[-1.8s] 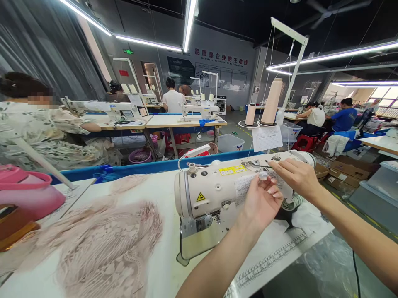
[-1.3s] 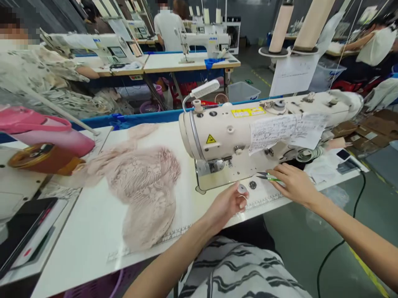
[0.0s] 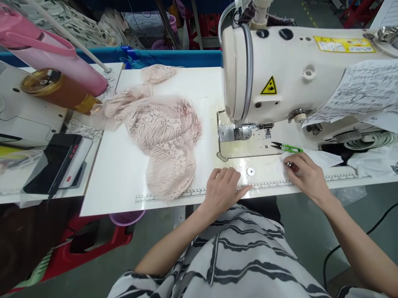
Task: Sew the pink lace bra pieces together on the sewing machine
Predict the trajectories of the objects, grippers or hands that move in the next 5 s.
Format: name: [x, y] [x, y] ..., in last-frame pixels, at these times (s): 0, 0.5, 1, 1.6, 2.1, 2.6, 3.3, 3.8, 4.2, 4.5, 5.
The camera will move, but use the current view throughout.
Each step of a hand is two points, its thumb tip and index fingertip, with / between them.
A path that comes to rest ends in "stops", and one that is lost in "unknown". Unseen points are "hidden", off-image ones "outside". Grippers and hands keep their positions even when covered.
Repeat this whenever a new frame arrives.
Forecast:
metal bobbin case: [289, 164] [250, 170] [248, 170] hidden hidden hidden [247, 182] [245, 178] [244, 179] [244, 178] [250, 188]
left hand: [250, 186]/[238, 181] [247, 181]/[236, 178] [246, 180]/[239, 176] [247, 192]/[253, 176] unknown
right hand: [290, 167]/[285, 163] [255, 172]/[249, 170] [250, 175]/[245, 166] [315, 160]/[313, 149] [352, 142]/[358, 139] [305, 166]/[295, 162] [253, 185]/[249, 183] [250, 185]/[248, 169] [253, 179]/[249, 181] [254, 180]/[250, 182] [259, 175]/[257, 180]

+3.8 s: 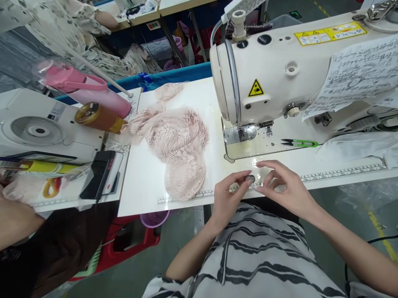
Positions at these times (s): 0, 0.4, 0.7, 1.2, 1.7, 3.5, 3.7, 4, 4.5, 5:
metal bobbin case: [251, 179] [249, 179] [250, 179] [255, 188] hidden hidden [290, 188] [291, 202] [279, 204] [274, 204]
left hand: [252, 181]/[252, 173] [250, 181]/[251, 174] [250, 181]/[250, 175] [256, 191]/[255, 180] [256, 179]/[267, 168] unknown
right hand: [258, 185]/[255, 169] [260, 179]/[258, 181] [262, 179]/[258, 182] [266, 174]/[266, 179] [266, 176]/[267, 182] [286, 178]/[289, 176] [300, 173]/[300, 177] [310, 173]/[304, 177] [292, 208]/[281, 202] [299, 188]/[295, 191]

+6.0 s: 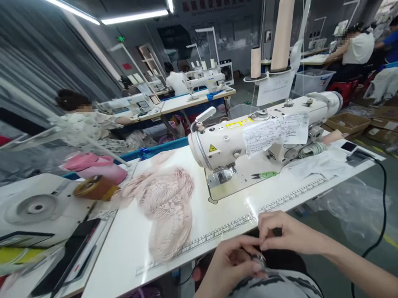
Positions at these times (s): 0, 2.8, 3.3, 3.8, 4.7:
right hand: [261, 250]/[263, 253] [252, 202]/[254, 202] [256, 203]/[254, 203] [259, 207]/[256, 206] [233, 186]/[230, 181]

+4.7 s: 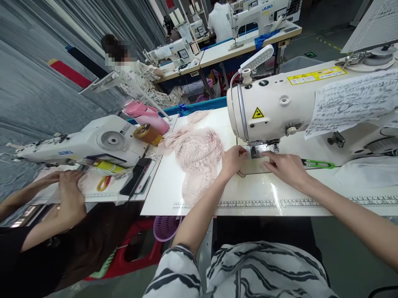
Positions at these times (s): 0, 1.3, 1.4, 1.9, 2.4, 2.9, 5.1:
left hand: [245, 153]/[246, 156] [265, 169]/[257, 176] [266, 170]/[257, 178] [264, 168]/[256, 179] [262, 166]/[255, 174] [254, 156]/[255, 157] unknown
right hand: [265, 164]/[263, 157] [260, 144]/[265, 151] [260, 144]/[265, 152] [260, 145]/[265, 153] [262, 144]/[266, 148] [259, 155]/[259, 158] [262, 145]/[263, 148]

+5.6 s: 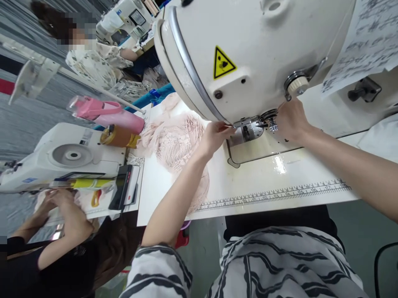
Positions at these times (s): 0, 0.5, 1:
left hand: [235, 127]/[232, 127] [243, 129]/[244, 129] [242, 131]/[245, 129]

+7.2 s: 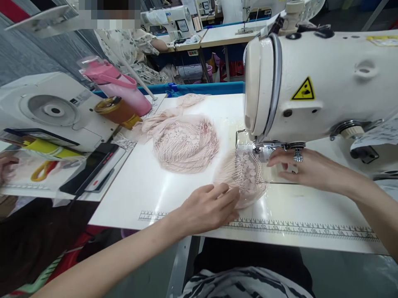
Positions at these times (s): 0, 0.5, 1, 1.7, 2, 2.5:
pink lace bra cup piece: [243, 176] [245, 170] [247, 170] [246, 168] [246, 167] [247, 164]
left hand: [240, 213]/[239, 198] [249, 185]/[249, 184] [252, 175]/[249, 183] [250, 184]/[256, 166] [253, 185]/[256, 165] [262, 188]/[259, 165]
right hand: [281, 171]/[275, 168] [269, 183]/[265, 185] [269, 179]/[262, 180] [265, 180]/[255, 179] [265, 180]/[256, 179] [270, 173]/[260, 172]

